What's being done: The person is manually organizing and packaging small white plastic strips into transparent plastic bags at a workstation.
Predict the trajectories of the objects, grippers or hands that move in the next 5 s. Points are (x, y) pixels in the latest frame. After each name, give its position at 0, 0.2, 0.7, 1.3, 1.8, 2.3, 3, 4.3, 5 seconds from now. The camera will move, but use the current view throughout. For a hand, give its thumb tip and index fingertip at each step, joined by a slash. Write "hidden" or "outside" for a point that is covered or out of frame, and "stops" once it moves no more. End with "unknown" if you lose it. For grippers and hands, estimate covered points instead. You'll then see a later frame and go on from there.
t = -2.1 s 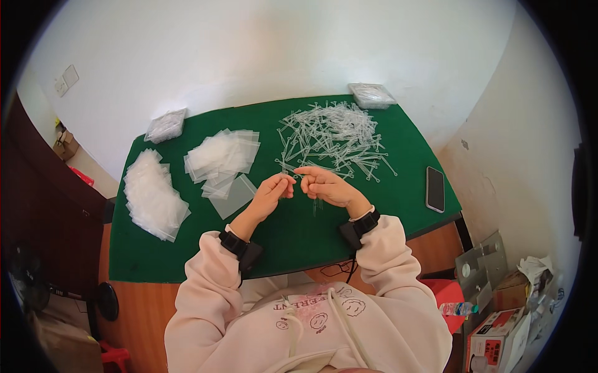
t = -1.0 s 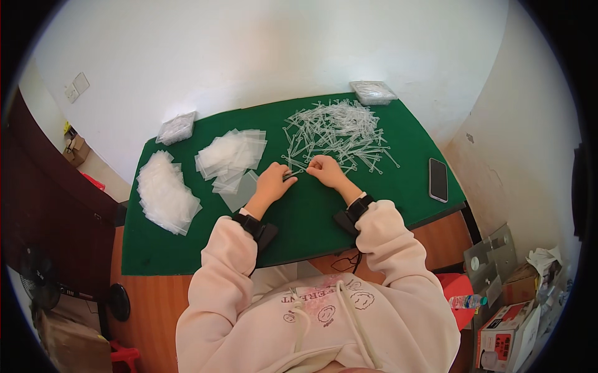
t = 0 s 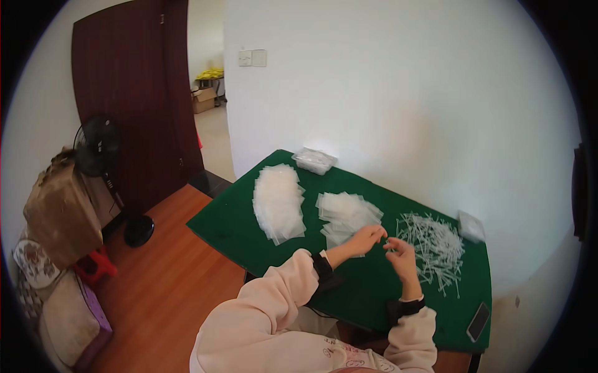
small clear zip bag: (339, 243) (339, 243) (339, 243) (339, 243) (339, 243) (339, 243) (348, 245) (372, 256) (372, 257)
bunch of white plastic strips: (391, 248) (381, 249) hidden hidden hidden (359, 243) (372, 258) (389, 258) (383, 261)
left hand: (381, 231)/(381, 237) (374, 239)/(377, 245) (377, 248)/(386, 245) (370, 246)/(377, 241) (372, 246)/(375, 239) (368, 246)/(374, 244) (351, 250)/(353, 234) (371, 275)/(380, 237) (374, 276)/(380, 237)
right hand: (387, 249)/(384, 245) (383, 250)/(383, 249) (387, 247)/(379, 252) (369, 248)/(363, 247) (369, 247)/(362, 248) (363, 255)/(359, 260) (368, 255)/(366, 259) (402, 248)/(391, 255) (396, 250)/(388, 257)

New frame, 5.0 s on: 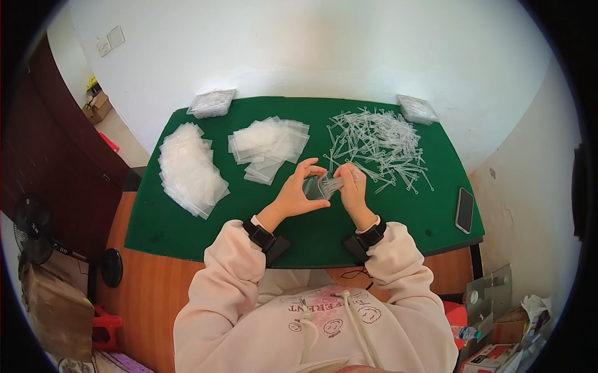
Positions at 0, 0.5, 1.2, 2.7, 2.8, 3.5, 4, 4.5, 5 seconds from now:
small clear zip bag: (315, 188) (318, 190) (308, 183) (318, 187) (318, 189) (309, 193) (304, 202) (307, 212) (321, 199)
bunch of white plastic strips: (333, 185) (324, 189) (307, 186) (318, 189) (318, 191) (309, 197) (303, 206) (308, 212) (320, 202)
left hand: (328, 206)/(317, 159) (329, 209)/(321, 162) (299, 171)/(302, 152) (306, 172)/(311, 173) (306, 172)/(311, 173) (308, 174)/(312, 175) (306, 174)/(308, 179) (312, 183)/(311, 188) (303, 179)/(302, 184)
right hand: (343, 166)/(336, 178) (333, 168)/(331, 171) (315, 187)/(314, 186) (329, 173)/(328, 173) (329, 173)/(328, 173) (317, 185)/(319, 186) (317, 186)/(320, 190) (315, 190)/(319, 194) (328, 177)/(330, 180)

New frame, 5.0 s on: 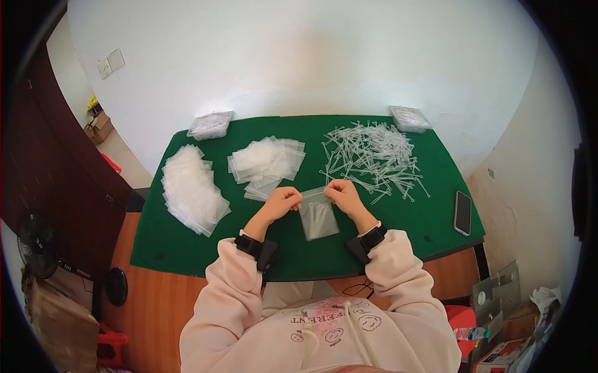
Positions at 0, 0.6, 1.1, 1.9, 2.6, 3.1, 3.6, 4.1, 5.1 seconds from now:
small clear zip bag: (318, 214) (319, 223) (322, 215) (322, 189) (328, 229) (313, 236) (317, 220) (317, 223) (313, 227)
bunch of white plastic strips: (318, 216) (318, 225) (321, 217) (321, 192) (328, 232) (314, 239) (318, 225) (317, 226) (313, 231)
left hand: (300, 195)/(299, 200) (308, 205)/(306, 208) (303, 201)/(300, 200) (289, 190)/(290, 183) (312, 211)/(315, 208) (312, 215)/(308, 219) (304, 205)/(302, 207) (304, 207)/(301, 206) (303, 202)/(300, 201)
right hand: (324, 192)/(326, 195) (317, 198)/(320, 201) (321, 196)/(323, 197) (338, 179)/(338, 184) (317, 204)/(318, 209) (316, 208)/(318, 211) (323, 200)/(325, 202) (324, 204)/(326, 204) (322, 206)/(323, 205)

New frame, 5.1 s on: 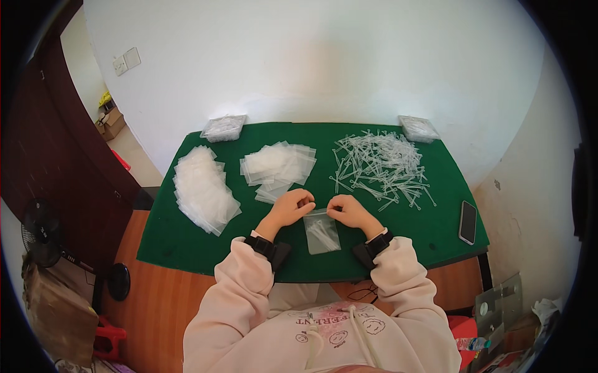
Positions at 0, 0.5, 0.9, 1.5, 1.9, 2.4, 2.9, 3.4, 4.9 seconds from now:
small clear zip bag: (321, 231) (321, 232) (328, 237) (317, 223) (318, 216) (326, 220) (322, 233) (325, 225) (225, 218)
bunch of white plastic strips: (321, 235) (321, 236) (328, 239) (317, 228) (317, 219) (326, 222) (322, 235) (325, 228) (225, 218)
left hand: (313, 206)/(310, 206) (316, 214)/(314, 212) (317, 217)/(315, 215) (308, 208)/(322, 194) (312, 208)/(322, 191) (318, 214)/(316, 211) (322, 211)/(317, 216) (307, 213)/(305, 213) (264, 236)/(259, 226)
right hand: (331, 211)/(332, 210) (329, 212)/(330, 211) (327, 215)/(328, 213) (330, 203)/(331, 208) (333, 197)/(333, 204) (328, 202)/(328, 209) (325, 208)/(328, 213) (329, 204)/(332, 207) (312, 221)/(313, 219)

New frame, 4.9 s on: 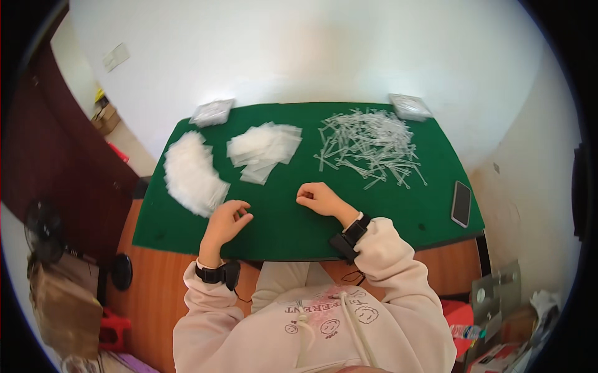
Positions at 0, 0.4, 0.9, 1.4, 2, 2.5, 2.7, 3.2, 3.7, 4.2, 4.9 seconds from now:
bunch of white plastic strips: hidden hidden hidden hidden (305, 176) (299, 178) (296, 187) (295, 191) (290, 187) (291, 190) (293, 181)
bunch of white plastic strips: hidden hidden (342, 148) (335, 156) (325, 167) (325, 160) (321, 162) (320, 175) (315, 176) (315, 178) (316, 169)
left hand: (250, 216)/(245, 206) (304, 192)/(306, 187) (305, 194)/(305, 191) (305, 193)/(305, 191) (311, 191)/(309, 175) (313, 196)/(310, 184) (312, 196)/(310, 177) (303, 182)/(295, 162) (279, 189)/(280, 186) (287, 185)/(276, 186) (294, 181)/(288, 179)
right hand: (298, 200)/(300, 198) (319, 178)/(320, 176) (331, 143)/(344, 130) unknown

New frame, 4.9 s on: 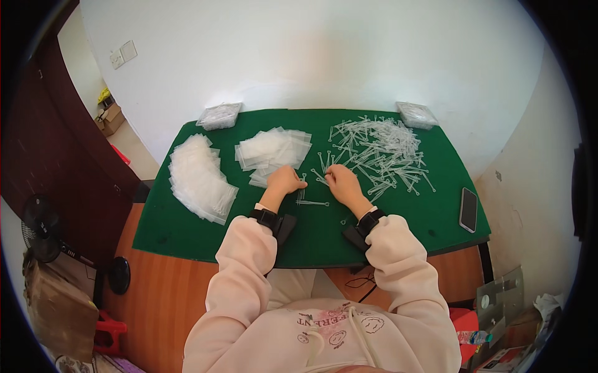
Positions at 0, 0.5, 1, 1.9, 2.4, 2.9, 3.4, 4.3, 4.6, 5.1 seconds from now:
bunch of white plastic strips: (302, 187) (308, 191) (310, 183) (321, 203) (324, 196) (305, 174) (314, 176) (312, 151) (322, 159) (312, 173)
bunch of white plastic strips: (326, 175) (327, 177) (332, 169) (332, 170) (329, 178) (328, 177) (322, 179) (339, 174) (338, 170) (333, 179)
left hand: (303, 188)/(296, 186) (308, 185)/(301, 186) (312, 189)/(304, 186) (325, 203)/(323, 200) (323, 202)/(324, 201) (306, 165)/(310, 170) (311, 173)/(317, 174) (316, 157)/(309, 161) (322, 158)/(313, 158) (315, 167)/(318, 166)
right hand: (329, 175)/(331, 174) (328, 182)/(332, 180) (333, 169)/(331, 168) (333, 168)/(330, 172) (329, 182)/(331, 180) (326, 178)/(326, 176) (326, 178)/(320, 174) (343, 172)/(345, 171) (339, 177)/(340, 176) (335, 171)/(330, 172)

